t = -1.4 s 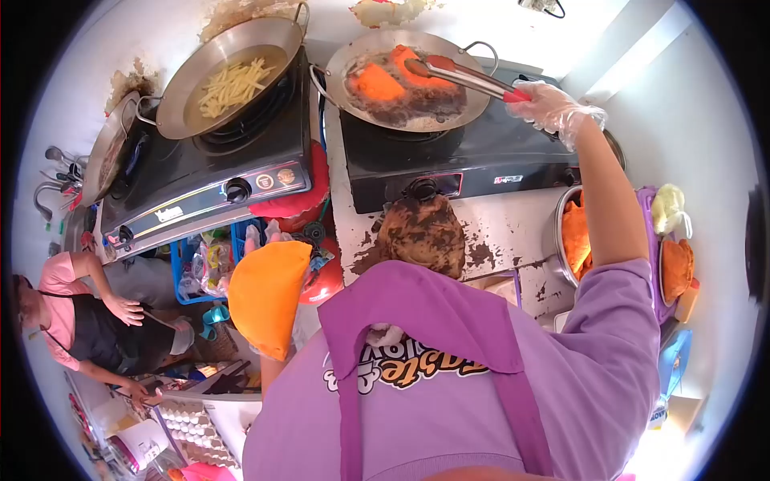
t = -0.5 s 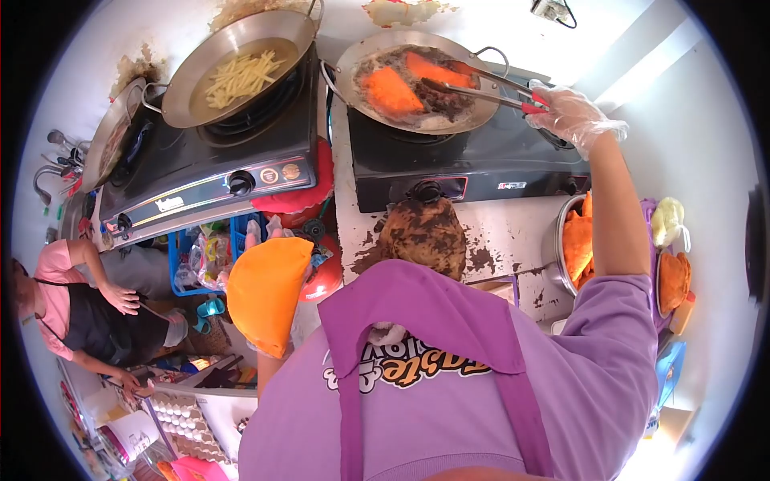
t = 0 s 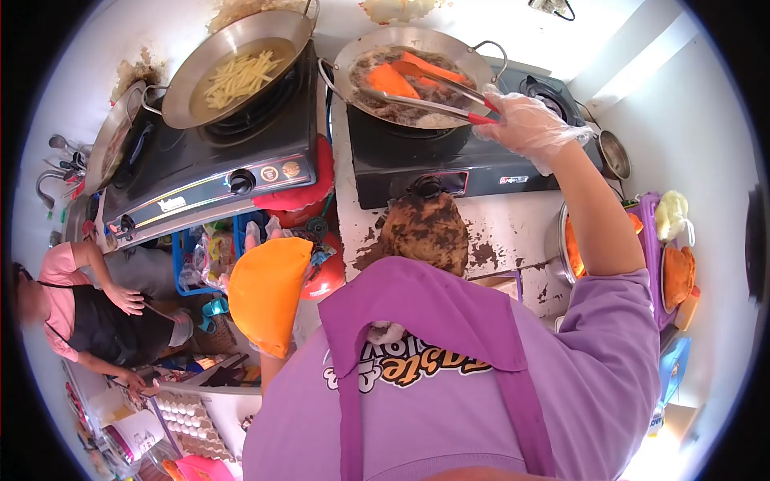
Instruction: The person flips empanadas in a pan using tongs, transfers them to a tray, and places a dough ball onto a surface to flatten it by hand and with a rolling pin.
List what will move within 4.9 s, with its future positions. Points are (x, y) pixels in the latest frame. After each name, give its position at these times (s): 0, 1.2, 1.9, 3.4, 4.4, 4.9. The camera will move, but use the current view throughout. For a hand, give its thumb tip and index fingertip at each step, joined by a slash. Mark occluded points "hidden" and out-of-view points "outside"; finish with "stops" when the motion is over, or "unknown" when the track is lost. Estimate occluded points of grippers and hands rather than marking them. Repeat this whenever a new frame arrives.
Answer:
metal tongs with red handles: (448, 101) (521, 98) (521, 91) (443, 67) (442, 62) (429, 68)
right hand: (483, 127)/(491, 98) (570, 118)/(564, 101) (571, 94)/(578, 100) (476, 68)/(482, 91) (460, 75)/(463, 76) (461, 86)/(457, 81)

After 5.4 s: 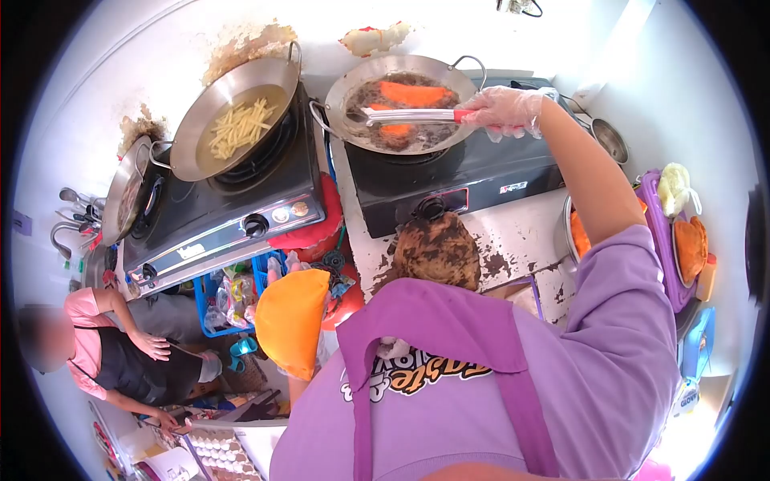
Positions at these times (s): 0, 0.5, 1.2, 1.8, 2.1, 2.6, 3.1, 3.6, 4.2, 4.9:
metal tongs with red handles: (428, 115) (444, 129) (476, 129) (506, 112) (483, 114) (458, 116) (440, 120) (422, 114) (415, 101) (426, 95)
left hand: (309, 308)/(291, 265) (315, 308)/(296, 267) (254, 307)/(268, 268) (283, 314)/(271, 272) (311, 308)/(273, 274) (314, 301)/(274, 273) (273, 305)/(267, 274) (278, 303)/(271, 273) (264, 303)/(266, 272) (304, 307)/(281, 272)
right hand: (470, 121)/(461, 122) (488, 137)/(481, 136) (527, 133)/(537, 148) (543, 105)/(547, 109) (523, 105)/(531, 110) (498, 105)/(511, 112) (479, 113)/(492, 127) (451, 110)/(467, 130) (439, 100)/(452, 121) (440, 92)/(448, 109)

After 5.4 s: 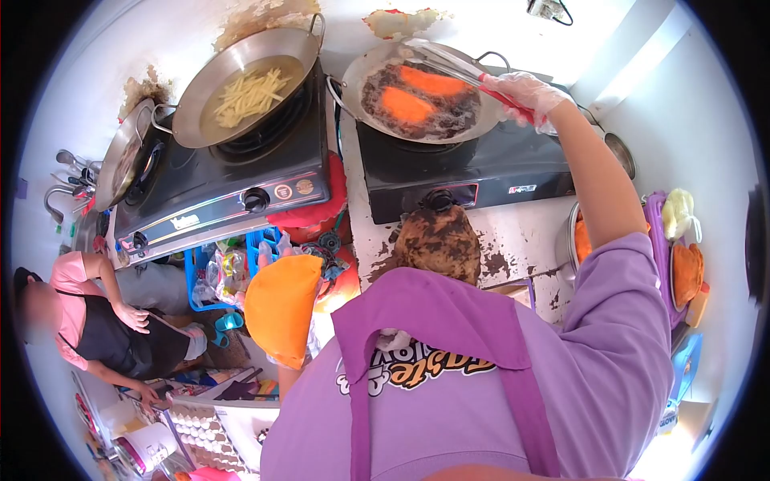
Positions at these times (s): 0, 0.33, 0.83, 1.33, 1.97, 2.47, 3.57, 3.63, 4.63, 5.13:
metal tongs with red handles: (464, 72) (467, 72) (455, 69) (446, 74) (437, 92) (454, 109) (438, 125) (436, 124) (430, 85) (521, 121)
left hand: (262, 281)/(266, 250) (287, 283)/(274, 249) (281, 282)/(266, 251) (276, 284)/(268, 248) (254, 275)/(266, 244) unknown
right hand: (484, 77)/(497, 99) (485, 80)/(502, 99) (474, 74)/(495, 90) (468, 82)/(473, 93) (477, 99)/(472, 101) (498, 117)/(489, 115) (466, 135)/(487, 157) (462, 132)/(480, 154) (444, 87)/(447, 112) (536, 156)/(529, 159)

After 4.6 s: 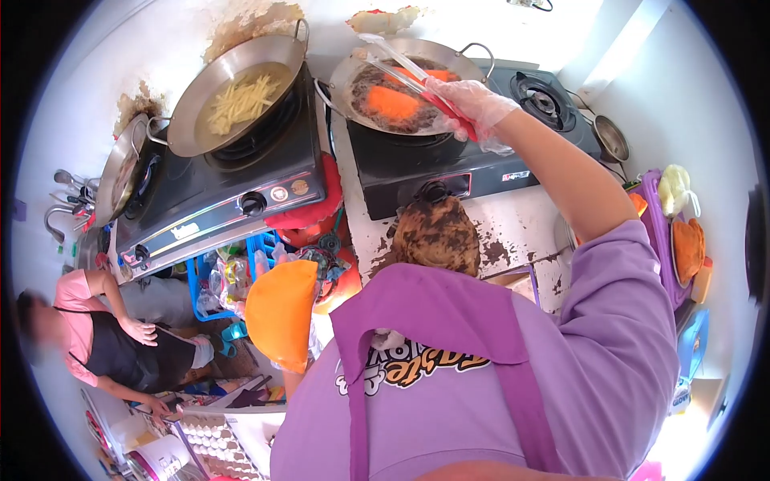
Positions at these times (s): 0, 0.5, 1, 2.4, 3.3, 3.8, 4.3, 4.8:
metal tongs with red handles: (414, 78) (505, 105) (652, 288) (655, 342) (646, 353) (640, 356) (662, 320) (600, 172)
uncooked orange empanada: (282, 311) (289, 298) (374, 263) hidden hidden hidden hidden (343, 294)
left hand: (239, 305)/(260, 260) (264, 272)/(289, 245) (402, 243)/(404, 216) unknown
right hand: (428, 79)/(433, 104) (523, 138)/(517, 142) (641, 328)/(634, 327) (667, 360)/(666, 364) (655, 382)/(654, 376) (650, 388)/(648, 390) (660, 372)/(661, 364) (621, 244)/(633, 205)

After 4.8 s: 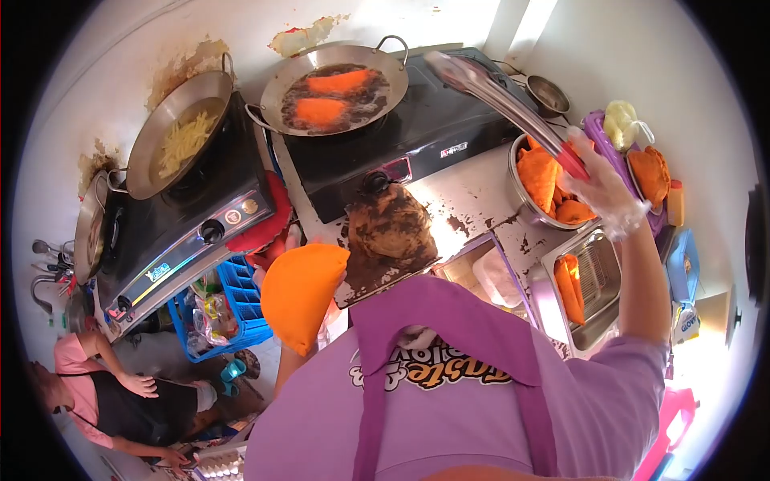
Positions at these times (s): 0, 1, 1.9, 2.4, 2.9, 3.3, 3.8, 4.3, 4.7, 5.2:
metal tongs with red handles: (523, 117) (407, 65) (383, 67) (376, 68) (379, 62) (395, 53) (401, 67) (403, 76) (406, 65) (395, 57)
uncooked orange empanada: (302, 292) (267, 295) (272, 299) (267, 305) (261, 312) (270, 337) (280, 359) (279, 364) (279, 370) (276, 380)
frying orange empanada: (339, 82) (329, 84) (331, 84) (330, 86) (319, 94) stops
left hand: (256, 268)/(300, 228) (216, 292)/(243, 239) (220, 297)/(246, 246) unknown
right hand: (566, 179)/(568, 139) (454, 71)/(457, 67) (428, 64)/(434, 66) (415, 64)/(423, 66) (423, 57)/(437, 58) (441, 65)/(428, 51) (442, 82)/(438, 72) (445, 93)/(439, 77) (446, 87)/(445, 73) (434, 88)/(429, 71)

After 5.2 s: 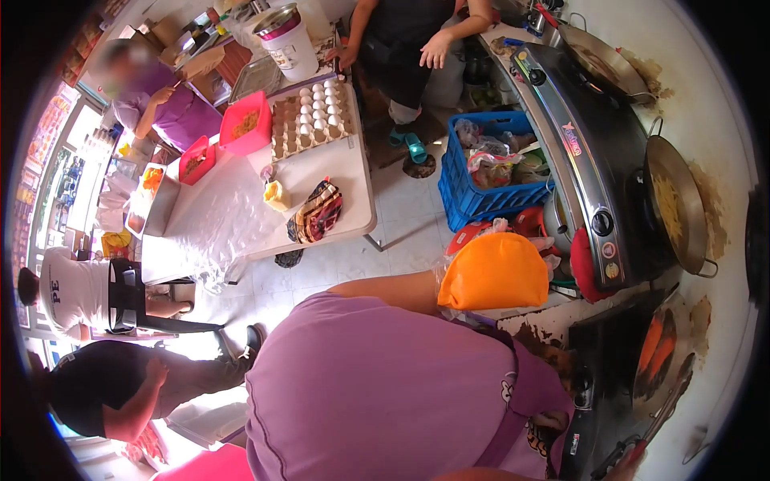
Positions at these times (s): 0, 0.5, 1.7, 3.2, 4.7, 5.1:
metal tongs with red handles: (662, 415) (644, 416) (652, 417) (646, 413) (659, 402) (662, 419)
uncooked orange empanada: (494, 273) (501, 275) (506, 274) (503, 278) (502, 275) (520, 286)
left hand: (510, 224)/(550, 240) (512, 221)/(553, 244) (519, 219)/(560, 244) (513, 219)/(557, 248) (514, 221)/(555, 246) (537, 235)/(571, 262)
right hand: (629, 442)/(641, 439) (611, 454)/(628, 450) (612, 450)/(627, 451) (617, 450)/(619, 448) (620, 437)/(638, 438) (627, 446)/(641, 445)

